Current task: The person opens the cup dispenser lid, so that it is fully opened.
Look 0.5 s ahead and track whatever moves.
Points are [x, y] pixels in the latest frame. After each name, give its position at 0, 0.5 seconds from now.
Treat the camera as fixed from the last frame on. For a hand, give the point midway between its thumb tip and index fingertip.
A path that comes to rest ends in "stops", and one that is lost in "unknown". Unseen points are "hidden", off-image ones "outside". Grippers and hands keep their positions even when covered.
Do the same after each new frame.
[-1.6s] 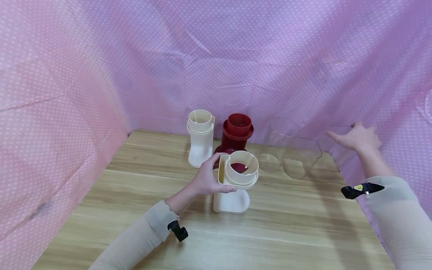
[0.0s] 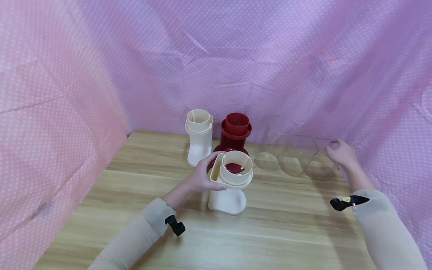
left hand: [227, 171] [226, 159]

